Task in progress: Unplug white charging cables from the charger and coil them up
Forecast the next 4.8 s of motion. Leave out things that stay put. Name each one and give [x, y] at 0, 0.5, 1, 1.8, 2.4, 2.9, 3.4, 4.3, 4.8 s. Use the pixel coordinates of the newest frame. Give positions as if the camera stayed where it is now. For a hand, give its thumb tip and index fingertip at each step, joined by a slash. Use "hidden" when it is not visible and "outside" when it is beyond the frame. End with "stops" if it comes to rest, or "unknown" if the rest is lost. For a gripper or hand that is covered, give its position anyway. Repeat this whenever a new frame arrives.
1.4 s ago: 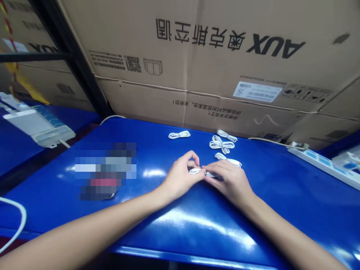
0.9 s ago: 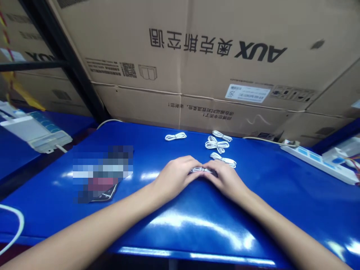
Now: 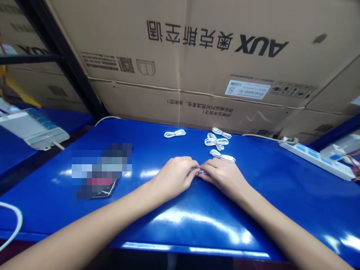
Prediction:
white charging cable: [201, 172] [198, 171] [198, 170] [205, 151] [170, 135] [174, 134] stops
white charging cable: [223, 156] [223, 156] [223, 156] [223, 156] [223, 156] [220, 156] [200, 169] [204, 183] [211, 183]
thin black cable tie: hidden hidden hidden hidden hidden hidden [198, 169] [202, 180] [208, 180]
left hand: [198, 170]/[200, 173] [198, 171]/[200, 172] [203, 173]/[203, 163] [187, 145]/[190, 154] [200, 186]/[196, 186] [198, 182]/[192, 185] [198, 173]/[195, 172] [197, 175]/[195, 176] [199, 176]/[199, 177]
right hand: [198, 173]/[201, 171] [198, 174]/[201, 173] [199, 172]/[198, 168] [206, 153]/[207, 159] [162, 140]/[165, 131] [218, 156]/[220, 150] [204, 172]/[199, 168] [203, 177]/[202, 179] [210, 177]/[212, 181]

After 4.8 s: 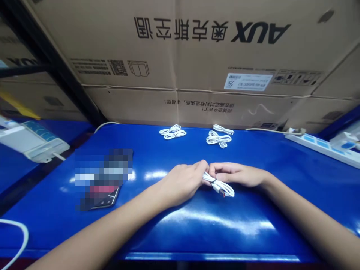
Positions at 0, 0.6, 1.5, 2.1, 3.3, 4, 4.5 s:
white charging cable: [217, 184] [204, 155] [206, 164] [206, 172] [198, 171] [185, 198] [185, 202]
thin black cable tie: [213, 181] [222, 152] hidden hidden hidden hidden [214, 168]
left hand: [204, 178]/[204, 178] [202, 159]/[195, 169] [208, 164]/[204, 161] [214, 184]/[199, 163] [189, 163]/[195, 164] [179, 216]/[184, 227] [179, 224]/[188, 235]
right hand: [215, 179]/[217, 183] [223, 158]/[225, 161] [214, 163]/[215, 148] [209, 170]/[215, 156] [205, 177]/[204, 170] [198, 223]/[184, 225] [198, 226]/[182, 218]

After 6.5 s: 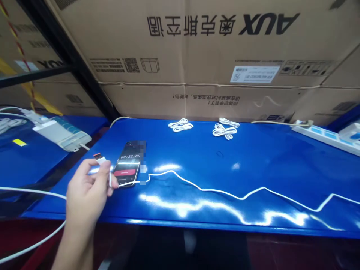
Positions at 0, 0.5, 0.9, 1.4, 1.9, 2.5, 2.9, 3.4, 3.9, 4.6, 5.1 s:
white charging cable: [225, 193] [220, 179] [216, 168] [213, 170] [217, 167] [226, 170] [223, 171] [229, 172] [220, 179] [222, 176] [225, 176]

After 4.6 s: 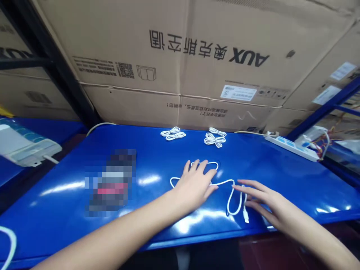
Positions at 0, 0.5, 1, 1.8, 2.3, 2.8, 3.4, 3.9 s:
white charging cable: [217, 184] [220, 183] [205, 174] [209, 170] [207, 168] [198, 170] [198, 169] [197, 166]
left hand: [216, 187]/[216, 172] [221, 197]/[222, 173] [207, 188]/[211, 155] [219, 184]/[208, 153] [214, 170]/[213, 155] [203, 156]/[205, 159] [205, 152]/[202, 157] [207, 148]/[199, 153]
right hand: [246, 200]/[232, 189] [225, 190]/[221, 169] [206, 179]/[213, 171] [209, 154]/[205, 154] [204, 159]/[208, 153] [214, 149]/[214, 153] [209, 162]/[210, 160] [217, 150]/[218, 154]

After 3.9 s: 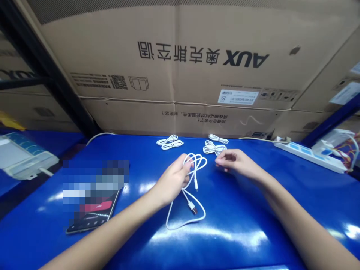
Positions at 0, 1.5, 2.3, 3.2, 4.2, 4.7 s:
white charging cable: [191, 181] [197, 192] [196, 183] [183, 173] [195, 174] [195, 187]
left hand: [199, 162]/[191, 167] [205, 168]/[208, 173] [206, 166]/[205, 177] unknown
right hand: [214, 162]/[216, 166] [203, 173]/[197, 168] [203, 170]/[206, 174] [193, 179]/[198, 167] [201, 192]/[199, 200] [201, 187]/[188, 182]

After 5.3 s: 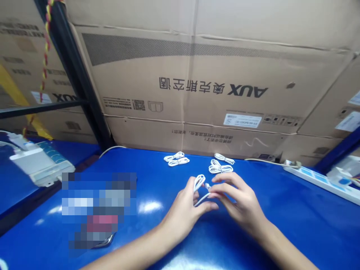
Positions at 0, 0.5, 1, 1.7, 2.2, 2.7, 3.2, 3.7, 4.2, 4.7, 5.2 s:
white charging cable: [201, 190] [203, 190] [205, 205] [209, 198] [209, 202] [209, 201] [209, 200] [210, 204] [218, 205] [223, 211] [220, 205]
left hand: [219, 204]/[207, 191] [212, 192]/[211, 196] [212, 192]/[207, 200] [208, 182]/[203, 186] [207, 186]/[204, 189] [209, 194]/[205, 192] [208, 199]/[207, 194] [207, 208]/[208, 200] [220, 208]/[220, 219] [236, 228]/[221, 233] [232, 214]/[215, 224]
right hand: [213, 192]/[209, 194] [208, 184]/[207, 186] [207, 191]/[204, 190] [208, 195]/[207, 203] [210, 200]/[213, 210] [211, 198]/[207, 212] [212, 196]/[205, 204] [208, 199]/[204, 213] [211, 194]/[220, 207] [212, 206]/[219, 214] [216, 187]/[223, 202]

